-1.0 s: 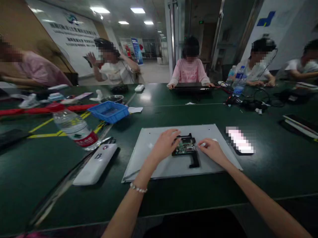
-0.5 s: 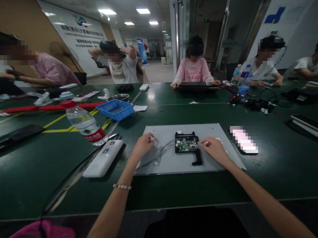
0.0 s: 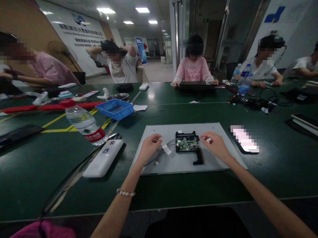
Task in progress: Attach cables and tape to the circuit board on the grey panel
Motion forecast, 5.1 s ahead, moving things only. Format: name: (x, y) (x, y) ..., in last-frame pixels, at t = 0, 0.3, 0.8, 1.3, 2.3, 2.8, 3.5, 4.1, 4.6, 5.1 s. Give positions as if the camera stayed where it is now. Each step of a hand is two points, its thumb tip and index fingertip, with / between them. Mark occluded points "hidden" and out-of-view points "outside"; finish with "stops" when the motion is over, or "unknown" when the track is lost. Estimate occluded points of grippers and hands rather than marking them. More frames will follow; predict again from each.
long white tape strip: (166, 149) (165, 148) (164, 150) (166, 153) hidden hidden hidden hidden (161, 140) (161, 140)
small white tape piece: (200, 142) (200, 144) (199, 146) (199, 146) (206, 141) (212, 140) (219, 140) stops
small white tape piece: hidden hidden hidden hidden hidden (199, 133) (183, 132) (198, 129) stops
left hand: (162, 140)/(163, 139) (161, 144)/(162, 138) (165, 152)/(167, 146) (167, 152)/(166, 145) (166, 146)/(170, 144) (164, 146)/(165, 148) (163, 146)/(163, 148) (163, 142)/(165, 135) (155, 135)/(155, 126) (183, 138)/(180, 124)
right hand: (203, 140)/(200, 139) (182, 148)/(174, 143) (170, 168)/(167, 162) (168, 188)/(164, 168) (207, 142)/(205, 139) (198, 135)/(195, 131) (186, 130)/(183, 131) (206, 129)/(202, 127) stops

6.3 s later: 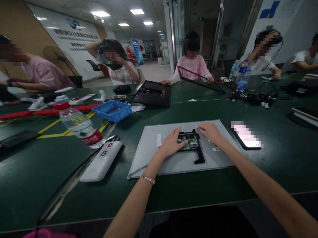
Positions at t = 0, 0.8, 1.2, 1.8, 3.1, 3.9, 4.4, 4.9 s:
small white tape piece: (219, 137) (219, 137) (219, 137) (219, 137) (219, 137) (219, 137) (219, 137) (210, 138)
small white tape piece: (197, 128) (189, 131) stops
right hand: (199, 129)/(197, 130) (191, 133)/(189, 135) (191, 133)/(188, 133) (191, 134)/(190, 136) (191, 133)/(188, 132) (191, 133)/(187, 132) (210, 131)/(207, 128) (212, 140)/(210, 136)

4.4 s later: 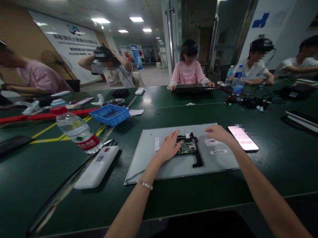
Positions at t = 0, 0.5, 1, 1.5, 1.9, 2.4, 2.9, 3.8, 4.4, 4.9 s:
long white tape strip: (157, 143) (157, 143) (157, 143) (157, 143) (157, 143) (157, 143) (158, 143) (159, 143) (166, 150) (164, 151)
small white tape piece: (213, 141) (209, 141) (207, 143) (202, 143) (199, 145) (197, 145) (198, 144) (198, 144) (199, 146) (199, 146)
left hand: (182, 142)/(180, 130) (183, 141)/(183, 131) (190, 148)/(191, 136) (189, 148)/(195, 144) (194, 152)/(200, 147) (194, 153)/(199, 149) (170, 136)/(175, 129) (158, 136)/(158, 137) (162, 146)/(161, 146) (162, 146)/(162, 147)
right hand: (208, 134)/(205, 132) (210, 143)/(208, 140) (210, 144)/(205, 141) (203, 143)/(201, 143) (200, 146)/(199, 145) (199, 147)/(196, 146) (201, 144)/(198, 144) (201, 142)/(197, 141) (200, 142)/(196, 142) (193, 144)/(187, 140)

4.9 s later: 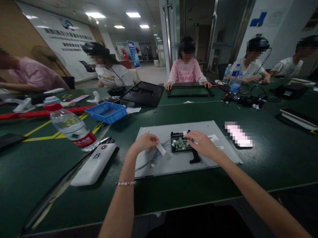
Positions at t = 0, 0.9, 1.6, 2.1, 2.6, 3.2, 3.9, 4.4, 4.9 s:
left hand: (159, 144)/(159, 144) (160, 151)/(161, 147) stops
right hand: (190, 141)/(184, 138) (166, 164)/(165, 161) (166, 167)/(167, 166) (164, 166)/(164, 163) (164, 166)/(165, 165) (164, 166)/(163, 162) (164, 165)/(163, 161) (165, 166)/(166, 166) (164, 167)/(163, 163)

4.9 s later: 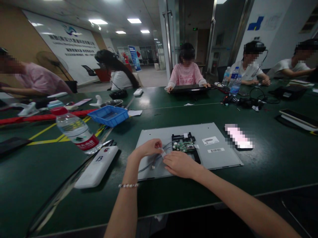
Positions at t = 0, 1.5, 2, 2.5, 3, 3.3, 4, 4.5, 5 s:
long white tape strip: (163, 154) (159, 154) (157, 155) (157, 145) (156, 142) (156, 142) (156, 138) hidden hidden
small white tape piece: (197, 146) (201, 139) (204, 137) (205, 135) (204, 137) stops
small white tape piece: (186, 136) (186, 136) (186, 136) (186, 136) (186, 136) (186, 136) (191, 128) (194, 130) (194, 130)
left hand: (161, 152)/(161, 148) (158, 146)/(159, 148) (154, 151)/(156, 151) (154, 139)/(155, 142) (149, 140)/(154, 141) (150, 139)/(154, 141) (158, 138)/(160, 136) (164, 142)/(164, 144) (164, 141)/(165, 144)
right hand: (166, 168)/(165, 165) (202, 139)/(201, 138) (204, 137)/(202, 135) (206, 135)/(204, 132) (204, 135)/(202, 132) (195, 134)/(192, 131) (192, 129)/(189, 129) (205, 130)/(200, 127) (203, 130)/(198, 128)

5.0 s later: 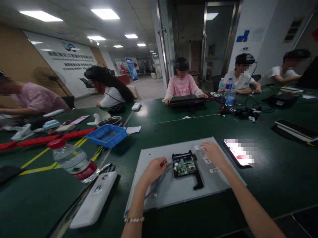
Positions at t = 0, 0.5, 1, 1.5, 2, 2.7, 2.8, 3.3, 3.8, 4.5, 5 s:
small white tape piece: (196, 147) (196, 147) (196, 147) (187, 151) stops
left hand: (167, 163)/(168, 165) (171, 162)/(172, 154) (182, 177)/(178, 152) (182, 177)/(178, 153) unknown
right hand: (205, 148)/(200, 146) (203, 150)/(200, 146) (198, 149)/(195, 149) (189, 155)/(185, 155) (189, 156)/(187, 157) (188, 157)/(185, 155) (188, 156)/(185, 154) (202, 151)/(198, 147) (209, 158)/(206, 154) (208, 158)/(205, 155) (205, 160)/(203, 160)

